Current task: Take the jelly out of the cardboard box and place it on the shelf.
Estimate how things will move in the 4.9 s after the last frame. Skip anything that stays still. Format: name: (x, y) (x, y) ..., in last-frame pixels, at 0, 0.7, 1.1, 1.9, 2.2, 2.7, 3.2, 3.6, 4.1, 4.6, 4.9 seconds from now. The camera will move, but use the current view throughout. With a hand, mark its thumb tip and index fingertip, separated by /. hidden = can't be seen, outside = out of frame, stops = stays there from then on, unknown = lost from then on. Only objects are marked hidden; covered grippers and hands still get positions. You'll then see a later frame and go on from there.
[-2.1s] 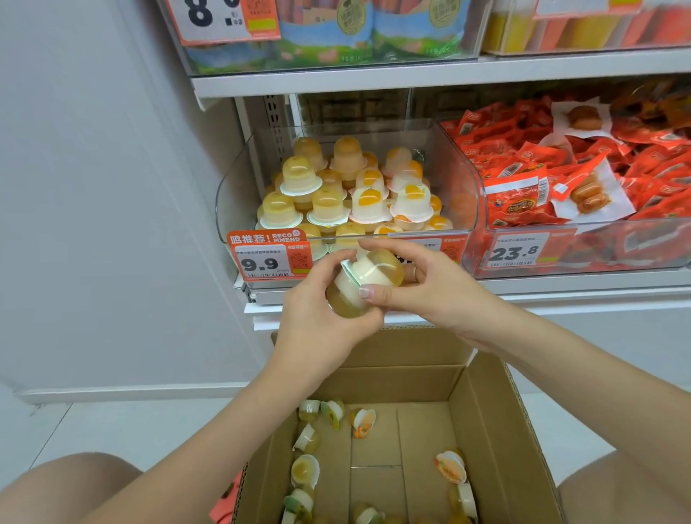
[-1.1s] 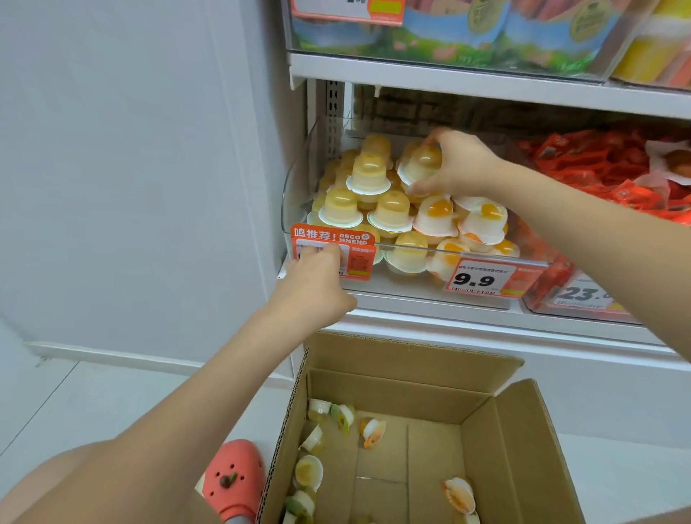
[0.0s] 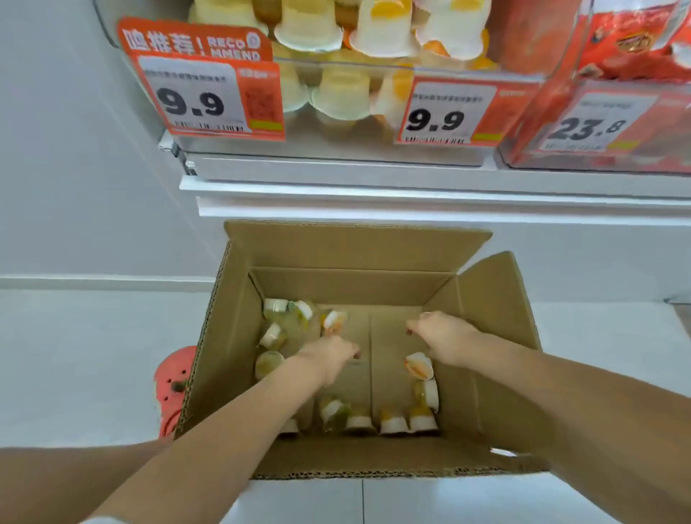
orange jelly cup with orange lid: (334, 321) (339, 332) (349, 302) (386, 202) (370, 183) outside outside hidden hidden hidden hidden
orange jelly cup with orange lid: (419, 366) (401, 360) (397, 306) (470, 146) (459, 114) outside outside outside outside stops
left hand: (326, 358)/(357, 348) (322, 329)/(341, 313) (344, 326)/(353, 290) (446, 152)/(449, 167) (444, 71)/(448, 125) (273, 73)/(242, 107) (244, 93)/(241, 102) (234, 117)/(232, 103) (328, 203)/(334, 195) (372, 399)/(396, 400) (397, 422)/(413, 423)
right hand: (434, 343)/(409, 329) (407, 367)/(394, 350) (391, 329)/(398, 296) (432, 229)/(404, 103) (410, 187)/(381, 95) outside outside outside (456, 178)/(432, 178) (423, 381)/(411, 379) (427, 395)/(409, 392)

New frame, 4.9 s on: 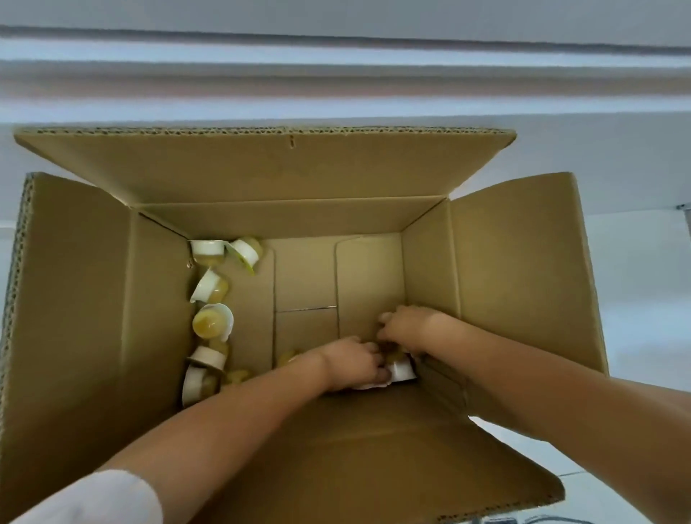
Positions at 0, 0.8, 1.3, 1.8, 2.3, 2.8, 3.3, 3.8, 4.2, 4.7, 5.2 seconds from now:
orange jelly cup with orange lid: (373, 379) (251, 345) (229, 333) (243, 344) (246, 343) (255, 331) hidden hidden hidden hidden hidden
orange jelly cup with orange lid: (401, 367) (401, 367) (401, 367) (401, 367) (395, 369) (354, 343) hidden hidden hidden hidden hidden
yellow jelly cup with green lid: (395, 344) (357, 330) (353, 348) (350, 368) stops
yellow jelly cup with green lid: (325, 384) (325, 384) (313, 383) (310, 343) (316, 365) stops
left hand: (368, 371)/(387, 368) (256, 374)/(251, 330) (233, 362)/(229, 318) (250, 374)/(245, 328) (251, 374)/(246, 327) (257, 365)/(258, 318) unknown
right hand: (403, 341)/(383, 335) (348, 308)/(355, 310) (297, 393)/(306, 352) (324, 315)/(319, 338) (383, 364)/(387, 354) (347, 309)/(345, 340) unknown

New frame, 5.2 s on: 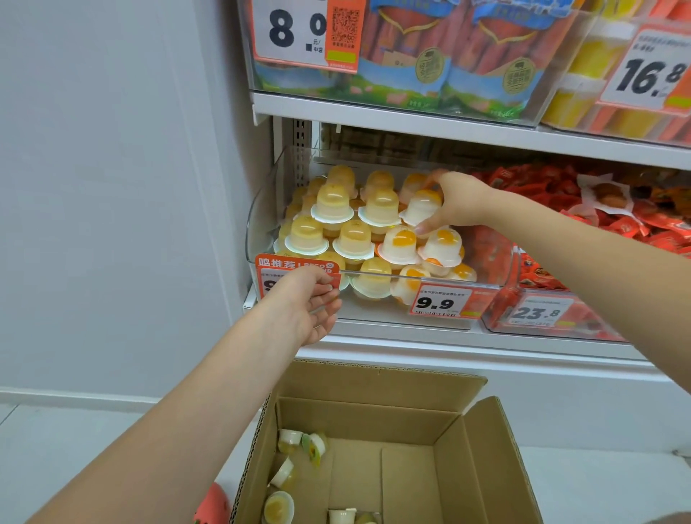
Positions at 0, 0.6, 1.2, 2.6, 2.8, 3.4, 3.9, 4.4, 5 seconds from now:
yellow jelly cup with green lid: outside outside outside outside (377, 507) (451, 403) (467, 355) (472, 325) (414, 165)
yellow jelly cup with green lid: (342, 518) (342, 518) (342, 518) (348, 518) (346, 500) (387, 400) (416, 361) (447, 345) (386, 185)
left hand: (334, 286)/(341, 290) (337, 290)/(342, 292) (340, 294)/(344, 293) outside/(353, 501) (351, 509)/(342, 490) (391, 363)/(397, 409) (414, 310)/(428, 337) (453, 327)/(449, 315) (307, 296)/(288, 279)
right hand: (411, 232)/(424, 182) (433, 253)/(449, 229) (433, 253)/(452, 230) outside/(357, 505) (371, 486)/(379, 492) (448, 380)/(427, 375) (419, 381)/(444, 325) (415, 352)/(416, 286) (379, 172)/(409, 155)

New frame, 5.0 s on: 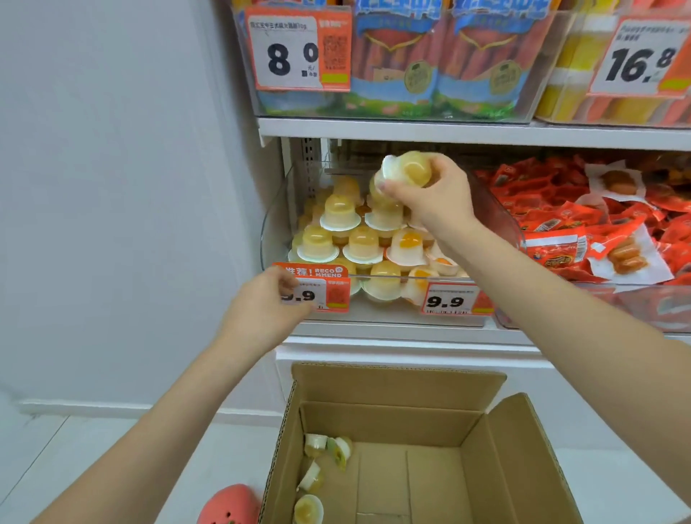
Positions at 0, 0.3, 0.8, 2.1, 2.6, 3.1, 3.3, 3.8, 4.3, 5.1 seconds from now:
yellow jelly cup with green lid: hidden hidden hidden outside (417, 516) (499, 369) (488, 342) (468, 343) (465, 330) (416, 165)
yellow jelly cup with green lid: (406, 171) (366, 160) (355, 179) hidden hidden (363, 179) stops
yellow jelly cup with green lid: (383, 191) (363, 188) (355, 202) hidden hidden (362, 203) stops
yellow jelly cup with green lid: (308, 510) (308, 510) (308, 510) hidden (343, 468) (405, 369) (430, 360) (435, 359) (425, 347) (409, 188)
left hand: (318, 301)/(300, 285) (308, 300)/(289, 283) (295, 304)/(289, 281) (313, 506)/(317, 496) (336, 463)/(329, 456) (399, 346)/(427, 358) (423, 344)/(473, 350) (463, 349)/(473, 337) (438, 315)/(453, 320) (338, 305)/(327, 298)
right hand: (377, 180)/(407, 161) (350, 171)/(385, 144) (347, 193)/(363, 158) outside outside/(409, 488) (491, 393)/(462, 330) (497, 380)/(469, 319) (453, 367)/(440, 310) (438, 357)/(427, 305) (400, 176)/(426, 144)

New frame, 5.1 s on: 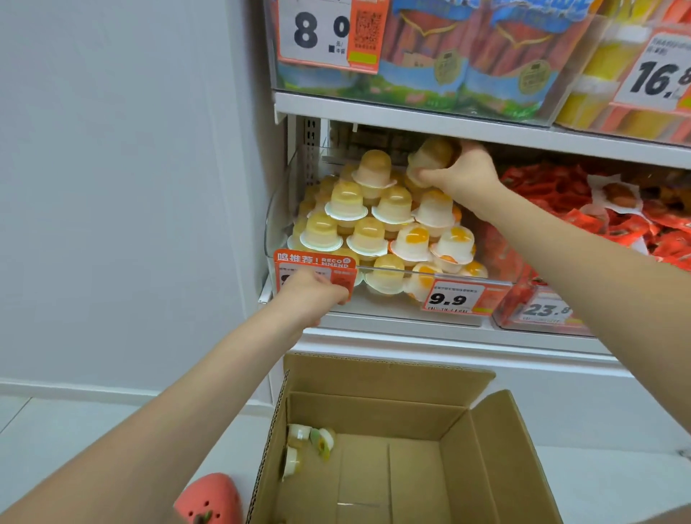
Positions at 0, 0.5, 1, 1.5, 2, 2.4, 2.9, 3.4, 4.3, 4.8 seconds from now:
yellow jelly cup with green lid: (431, 160) (417, 173) hidden hidden hidden (417, 170) stops
yellow jelly cup with green lid: (421, 183) (414, 195) hidden hidden hidden hidden hidden hidden hidden hidden
yellow jelly cup with green lid: (292, 461) (292, 461) (292, 461) (307, 460) (324, 458) (405, 365) (430, 355) (459, 359) (348, 245) hidden
yellow jelly cup with green lid: (322, 441) (322, 441) (322, 441) (324, 440) (347, 457) (472, 372) (466, 345) (481, 338) (353, 224) (337, 232)
left hand: (344, 297)/(334, 289) (339, 303)/(336, 296) (333, 425)/(346, 421) (298, 462)/(307, 447) (339, 460)/(324, 458) (411, 333)/(420, 371) (426, 303)/(459, 326) (501, 346)/(495, 339) (309, 289)/(292, 289) (312, 302)/(299, 292)
right hand: (413, 170)/(440, 140) (404, 188)/(423, 152) (393, 406)/(381, 398) (350, 456)/(328, 425) (343, 480)/(352, 451) (485, 395)/(465, 353) (470, 368)/(468, 313) (463, 381)/(454, 307) (353, 255)/(327, 218) (346, 263)/(308, 230)

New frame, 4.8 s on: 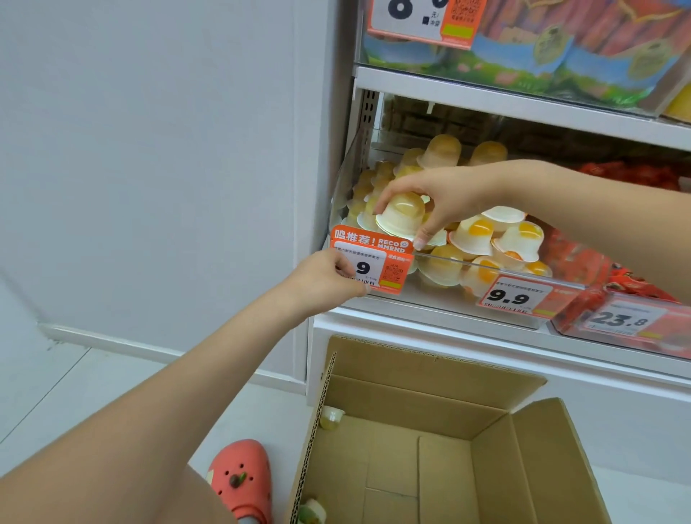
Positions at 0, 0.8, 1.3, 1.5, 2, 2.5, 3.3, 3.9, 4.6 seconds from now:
yellow jelly cup with green lid: (402, 215) (393, 214) (383, 206) (387, 212) (395, 214) (392, 214) (398, 218) hidden hidden
yellow jelly cup with green lid: (331, 417) (331, 417) (331, 417) (331, 417) (331, 417) (331, 417) (331, 417) (349, 422) (373, 429)
yellow jelly cup with green lid: (313, 512) (313, 512) (313, 512) (313, 512) (313, 512) (313, 512) (313, 512) (330, 482) (351, 447)
left hand: (370, 284)/(357, 273) (370, 282)/(359, 273) (369, 281)/(359, 269) (369, 282)/(359, 272) (371, 283)/(360, 271) (369, 284)/(359, 270) (376, 381)/(372, 353) (337, 499)/(337, 492) (358, 441)/(354, 437)
right hand: (408, 248)/(371, 212) (407, 243)/(360, 218) (394, 238)/(352, 207) (401, 241)/(356, 215) (409, 246)/(362, 209) (406, 243)/(360, 214) (433, 376)/(404, 335) (353, 429)/(322, 407) (381, 420)/(369, 411)

